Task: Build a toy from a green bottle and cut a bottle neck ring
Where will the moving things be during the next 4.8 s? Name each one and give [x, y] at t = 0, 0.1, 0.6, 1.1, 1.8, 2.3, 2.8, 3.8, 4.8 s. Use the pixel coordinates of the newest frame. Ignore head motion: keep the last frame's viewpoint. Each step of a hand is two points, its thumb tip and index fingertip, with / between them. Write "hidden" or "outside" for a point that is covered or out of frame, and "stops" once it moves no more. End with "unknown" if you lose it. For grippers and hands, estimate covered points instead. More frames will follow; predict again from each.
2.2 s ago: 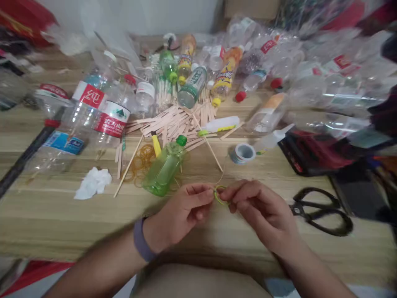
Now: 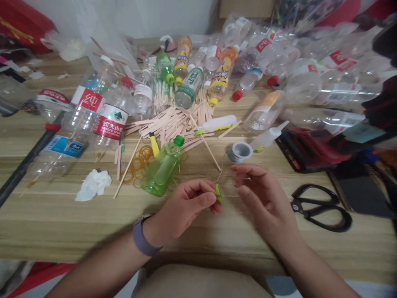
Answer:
yellow-green bottle neck ring: [218, 194] [221, 195] hidden hidden hidden hidden [236, 203] [233, 201] [218, 207]
thin piece of string: [222, 184] [216, 188] [216, 192] [216, 192] [212, 197] [216, 199] [208, 200] [216, 190] [215, 201]
left hand: [223, 196]/[213, 202] [223, 195]/[214, 203] [212, 194]/[207, 201] [212, 193]/[211, 200] [216, 201]/[207, 207] [216, 195]/[214, 203] [214, 192]/[215, 201] [222, 196]/[214, 205] [217, 198]/[211, 208]
right hand: [233, 184]/[232, 169] [216, 206]/[217, 180] [223, 194]/[217, 193] [226, 193]/[222, 197] [220, 199]/[216, 205] [222, 200]/[220, 207] [219, 198]/[220, 204] [218, 195]/[217, 195] [224, 202]/[218, 206]

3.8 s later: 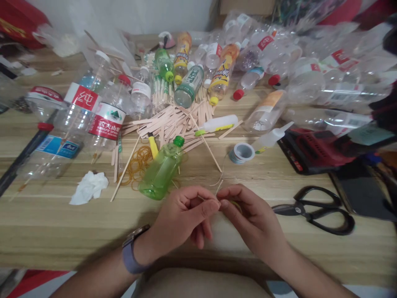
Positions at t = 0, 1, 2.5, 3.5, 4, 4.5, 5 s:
yellow-green bottle neck ring: [236, 206] [220, 212] hidden [230, 205] hidden hidden hidden
thin piece of string: [218, 195] [217, 206] [215, 202] [221, 208] [220, 211] hidden hidden
left hand: [225, 202]/[216, 210] [219, 203]/[213, 213] [219, 198]/[209, 211] [214, 197]/[202, 222] [224, 205]/[208, 228] [223, 204]/[203, 222] [221, 204]/[202, 221]
right hand: [220, 199]/[219, 199] [227, 207]/[221, 211] [220, 206]/[215, 206] [249, 184]/[248, 188] [225, 211]/[223, 220] [222, 209]/[223, 223] [221, 208]/[223, 223]

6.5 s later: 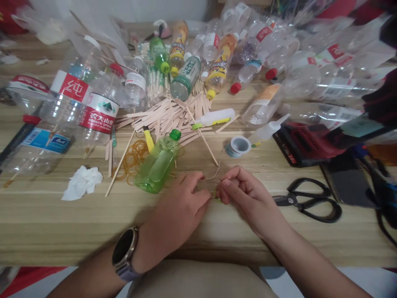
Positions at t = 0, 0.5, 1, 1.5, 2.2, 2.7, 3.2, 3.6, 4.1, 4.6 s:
yellow-green bottle neck ring: [217, 196] [214, 204] [209, 213] [213, 202] [219, 188] [216, 191] [214, 188] [215, 196] [215, 189] [209, 188]
green plastic bottle: [158, 164] [158, 164] [158, 164] [158, 164] [158, 164] [153, 170] stops
thin piece of string: [213, 196] [214, 199] [212, 199] [211, 195] [208, 186] [216, 196] [218, 196] [217, 195] [215, 196] [211, 197]
left hand: [202, 196]/[205, 202] [207, 197]/[206, 211] [214, 195]/[206, 210] [208, 195]/[203, 209] [200, 183]/[201, 182] [209, 196]/[215, 198] [209, 195]/[215, 202] [215, 194]/[208, 207] [209, 198]/[214, 202] [204, 197]/[210, 200]
right hand: [221, 177]/[223, 185] [227, 180]/[230, 190] [212, 206]/[220, 211] [211, 204]/[217, 214] [229, 178]/[232, 190] [227, 180]/[230, 190] [228, 187]/[232, 193] [234, 194]/[234, 198] [229, 203]/[230, 205] [222, 197]/[225, 200]

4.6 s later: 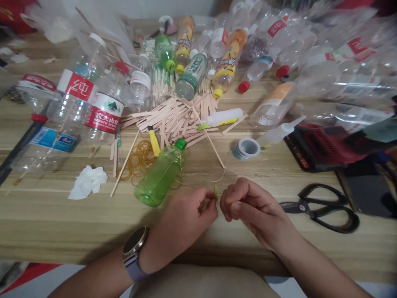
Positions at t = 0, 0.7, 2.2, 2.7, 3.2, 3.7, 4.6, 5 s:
yellow-green bottle neck ring: [216, 193] hidden hidden hidden [224, 204] hidden hidden hidden
thin piece of string: [218, 203] [211, 197] [221, 193] [218, 195] [220, 197] [219, 195] [219, 191] [218, 192]
left hand: [210, 201]/[216, 205] [215, 183]/[214, 198] [212, 194]/[214, 202] [215, 194]/[213, 204] [218, 197]/[219, 208] [215, 195]/[217, 206] [222, 190]/[216, 201] [219, 189]/[214, 200]
right hand: [230, 205]/[233, 208] [217, 222]/[207, 229] [218, 193]/[216, 198] [220, 196]/[223, 203] [220, 191]/[223, 202] [223, 200]/[219, 202] [225, 190]/[220, 191] [221, 195]/[219, 197]

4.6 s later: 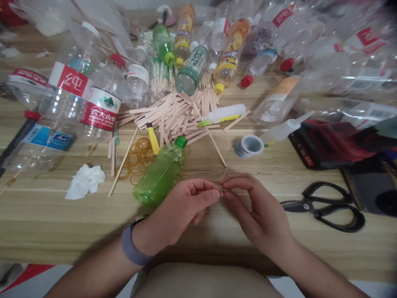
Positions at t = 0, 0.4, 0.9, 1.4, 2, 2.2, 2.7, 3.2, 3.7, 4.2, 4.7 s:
yellow-green bottle neck ring: hidden hidden [220, 195] [223, 201] [223, 198] [223, 200] [228, 203] [227, 190] [223, 185] [225, 188] [222, 185]
left hand: [225, 190]/[219, 201] [222, 189]/[216, 200] [213, 186]/[213, 193] [208, 194]/[222, 195] [214, 194]/[220, 194] [216, 193]/[219, 201] [223, 190]/[221, 198] [220, 192]/[232, 196] [218, 191]/[220, 205] [218, 191]/[225, 206] [213, 190]/[225, 197]
right hand: [228, 190]/[223, 191] [223, 195]/[222, 197] [240, 187]/[245, 197] [243, 188]/[249, 204] [241, 188]/[245, 209] [243, 193]/[247, 212] [249, 206]/[253, 221] [235, 217]/[233, 228] [239, 184]/[249, 196] [239, 185]/[248, 193] [234, 185]/[243, 193]

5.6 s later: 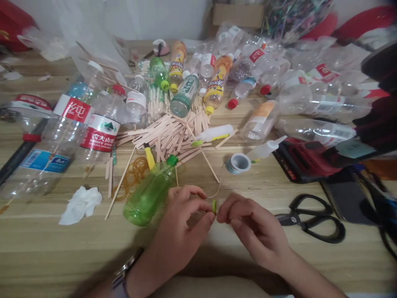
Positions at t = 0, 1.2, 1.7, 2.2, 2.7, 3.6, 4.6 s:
yellow-green bottle neck ring: [214, 207] [211, 206] [213, 203] [216, 205] [220, 210] [219, 215] [221, 221]
left hand: [211, 211]/[214, 218] [214, 213]/[210, 216] [212, 211]/[211, 216] [214, 212]/[211, 213] [220, 218]/[216, 217] [216, 218]/[225, 220] [217, 228]/[223, 226]
right hand: [235, 216]/[233, 230] [217, 208]/[215, 213] [218, 207]/[220, 217] [215, 207]/[219, 221] [215, 213]/[222, 233] [218, 215]/[225, 237] [215, 213]/[234, 232]

